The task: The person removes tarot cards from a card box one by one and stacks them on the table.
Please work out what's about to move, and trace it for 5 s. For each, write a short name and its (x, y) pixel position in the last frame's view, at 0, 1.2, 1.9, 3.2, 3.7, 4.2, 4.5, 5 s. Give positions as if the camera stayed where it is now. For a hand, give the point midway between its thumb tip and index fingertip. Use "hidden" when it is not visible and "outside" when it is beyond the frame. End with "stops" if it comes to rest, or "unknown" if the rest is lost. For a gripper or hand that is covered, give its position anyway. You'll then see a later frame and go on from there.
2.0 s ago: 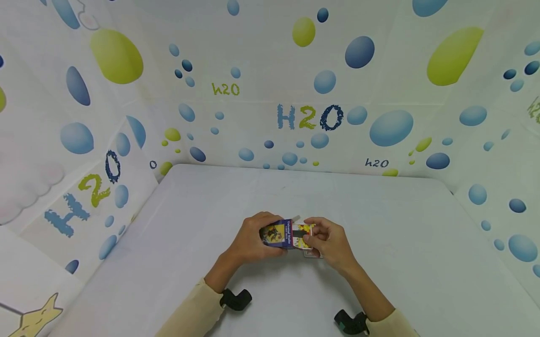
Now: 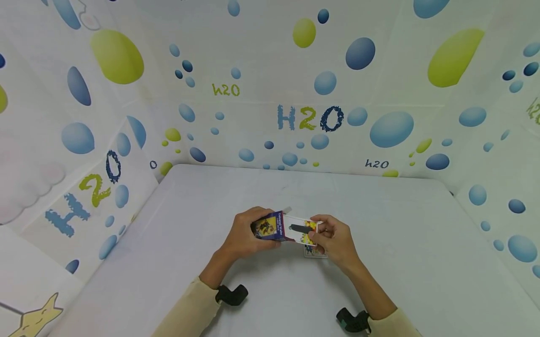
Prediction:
blue tarot card box: (267, 227) (265, 223) (271, 228) (274, 235) (268, 230) stops
tarot card with dark cloaked figure: (300, 229) (300, 225) (302, 231) (305, 241) (310, 235) (315, 234) stops
right hand: (304, 227) (305, 229) (302, 235) (302, 240) (307, 232) stops

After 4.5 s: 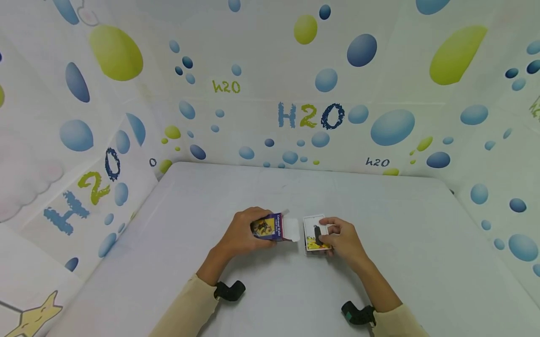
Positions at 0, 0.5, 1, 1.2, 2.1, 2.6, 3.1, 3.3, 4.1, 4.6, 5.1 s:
blue tarot card box: (267, 227) (267, 227) (269, 227) (268, 228) (269, 228) (273, 230) (281, 235) (282, 236) stops
tarot card with dark cloaked figure: (316, 233) (316, 235) (317, 237) (317, 238) (317, 238) (316, 249) stops
left hand: (269, 229) (270, 229) (271, 230) (271, 230) (272, 231) (276, 232) (283, 237) (285, 239) stops
right hand: (313, 231) (311, 232) (309, 234) (307, 235) (309, 233) (305, 224) (294, 227) (293, 231) stops

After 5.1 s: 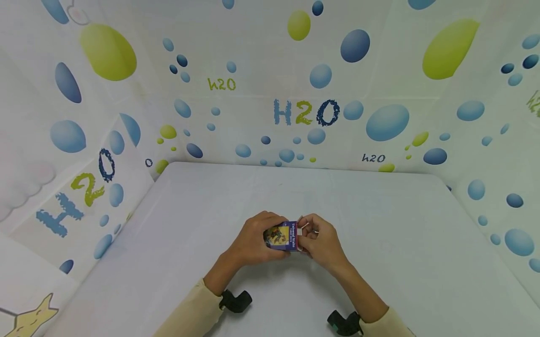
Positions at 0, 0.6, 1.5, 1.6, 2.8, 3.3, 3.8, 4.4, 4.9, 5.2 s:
blue tarot card box: (280, 236) (280, 235) (275, 234) (275, 234) (269, 230) (266, 228) (263, 226) (261, 224) stops
tarot card with red heart: (300, 235) (301, 235) (300, 235) (300, 235) (296, 233) (297, 232) (296, 230) (295, 229) (295, 227) (295, 225)
left hand: (284, 239) (283, 238) (279, 236) (278, 235) (274, 232) (272, 230) (269, 227) (267, 225) (264, 222) (264, 222)
right hand: (290, 232) (291, 231) (293, 228) (293, 228) (296, 227) (297, 226) stops

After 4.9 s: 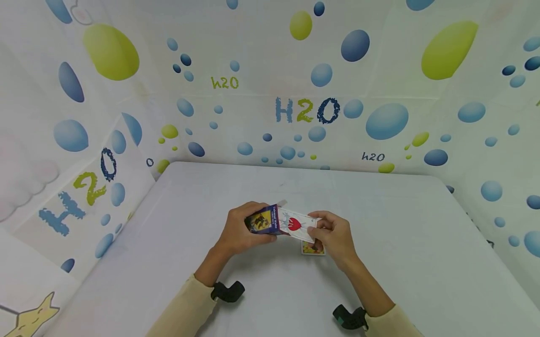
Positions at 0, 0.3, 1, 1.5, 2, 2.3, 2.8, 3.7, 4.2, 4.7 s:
blue tarot card box: (262, 220) (261, 219) (263, 220) (265, 222) (268, 228) (270, 231) (270, 232) (260, 221) stops
tarot card with red heart: (298, 225) (298, 223) (297, 223) (299, 225) (301, 235) (302, 239) (302, 241) (308, 230) (312, 231) (313, 233)
left hand: (267, 221) (267, 220) (267, 220) (269, 223) (273, 231) (274, 233) (274, 234) (264, 224) stops
right hand: (301, 222) (302, 222) (303, 223) (302, 228) (296, 234) (295, 237) (297, 236) (305, 226) (308, 228) (308, 230)

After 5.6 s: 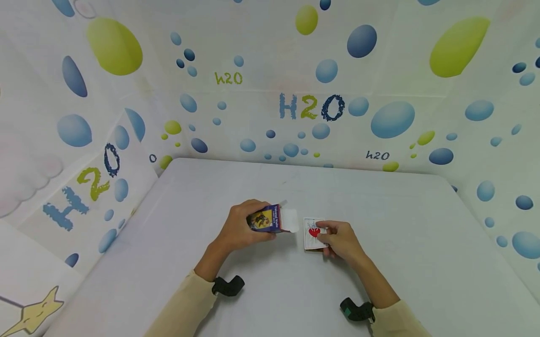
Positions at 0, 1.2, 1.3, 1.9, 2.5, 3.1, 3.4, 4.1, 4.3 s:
blue tarot card box: (264, 219) (266, 220) (266, 220) (267, 220) (267, 221) (270, 223) (277, 228) (283, 232) (283, 232)
left hand: (267, 221) (270, 221) (270, 221) (271, 223) (271, 224) (274, 226) (280, 230) (287, 235) (286, 235)
right hand: (310, 231) (310, 230) (310, 230) (310, 231) (310, 231) (308, 221) (301, 221) (295, 232) (294, 231)

